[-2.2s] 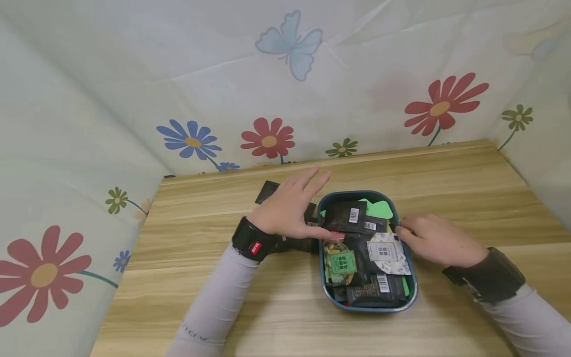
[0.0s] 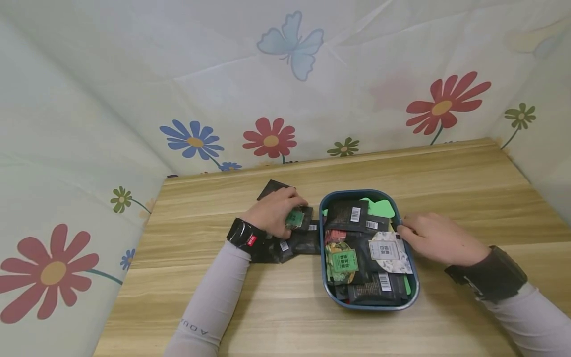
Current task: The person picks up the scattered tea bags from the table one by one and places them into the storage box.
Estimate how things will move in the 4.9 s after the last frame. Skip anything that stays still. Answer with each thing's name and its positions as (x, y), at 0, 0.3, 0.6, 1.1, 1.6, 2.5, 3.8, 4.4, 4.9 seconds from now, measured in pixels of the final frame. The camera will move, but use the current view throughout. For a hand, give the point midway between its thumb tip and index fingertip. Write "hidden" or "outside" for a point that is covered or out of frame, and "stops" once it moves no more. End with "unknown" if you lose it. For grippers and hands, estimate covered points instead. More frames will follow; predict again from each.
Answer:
tea bag with teal-green label: (298, 218) (297, 209) (308, 207) (343, 221) (344, 233) stops
black tea bag with barcode: (273, 211) (273, 211) (273, 211) (273, 211) (273, 211) (283, 209) (289, 197) (338, 220) (364, 258)
left hand: (303, 217) (305, 208) (318, 205) (354, 219) (357, 228) (287, 206) (291, 198) (341, 218) (368, 255)

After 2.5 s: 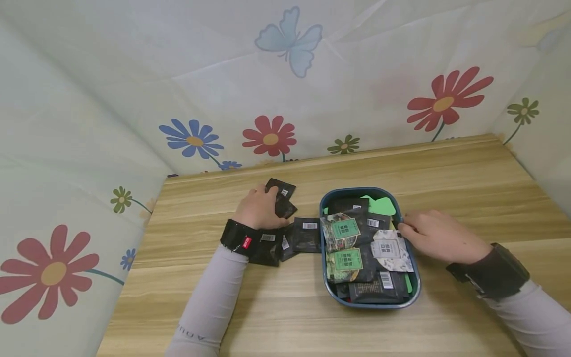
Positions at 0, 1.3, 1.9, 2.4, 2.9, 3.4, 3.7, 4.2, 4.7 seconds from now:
black tea bag with barcode: (283, 207) (289, 196) (339, 218) (365, 256) (361, 277) stops
left hand: (287, 204) (291, 196) (341, 216) (369, 254) (350, 228) (305, 182) (296, 187) (290, 193) (286, 193)

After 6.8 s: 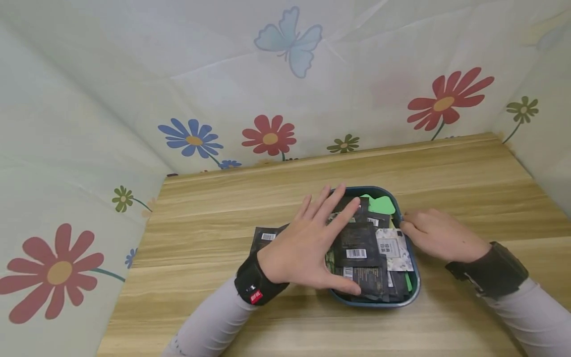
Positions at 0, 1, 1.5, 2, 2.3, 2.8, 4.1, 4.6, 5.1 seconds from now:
black tea bag with barcode: (265, 248) (265, 248) (262, 251) (262, 251) (271, 237) (331, 217) (364, 238) stops
left hand: (359, 242) (278, 247) (278, 250) (278, 248) (287, 236) (344, 213) (368, 205) (317, 209) (319, 226)

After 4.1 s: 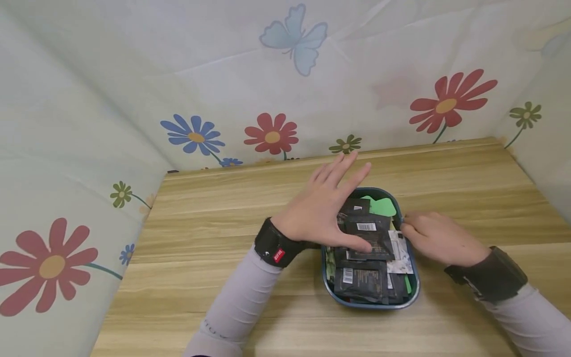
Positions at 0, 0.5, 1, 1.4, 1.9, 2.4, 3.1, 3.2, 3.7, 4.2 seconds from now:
black tea bag with barcode: (307, 231) (307, 231) (307, 231) (311, 235) (310, 233) (299, 221) (327, 223) (340, 231) (381, 265) (373, 273)
left hand: (371, 206) (318, 209) (320, 226) (323, 229) (323, 228) (303, 217) (335, 220) (348, 228) (391, 258) (384, 259)

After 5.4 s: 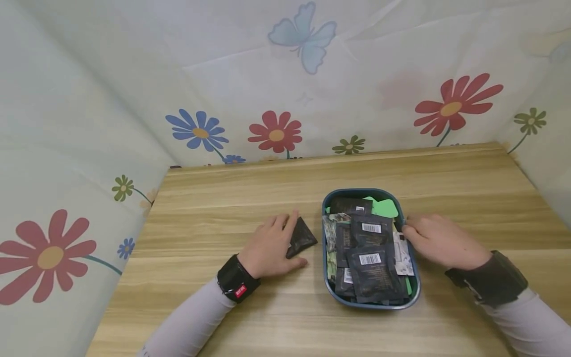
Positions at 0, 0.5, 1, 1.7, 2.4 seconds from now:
black tea bag with barcode: (301, 238) (302, 238) (295, 232) (324, 199) (384, 203)
left hand: (307, 233) (305, 232) (298, 229) (329, 202) (389, 203)

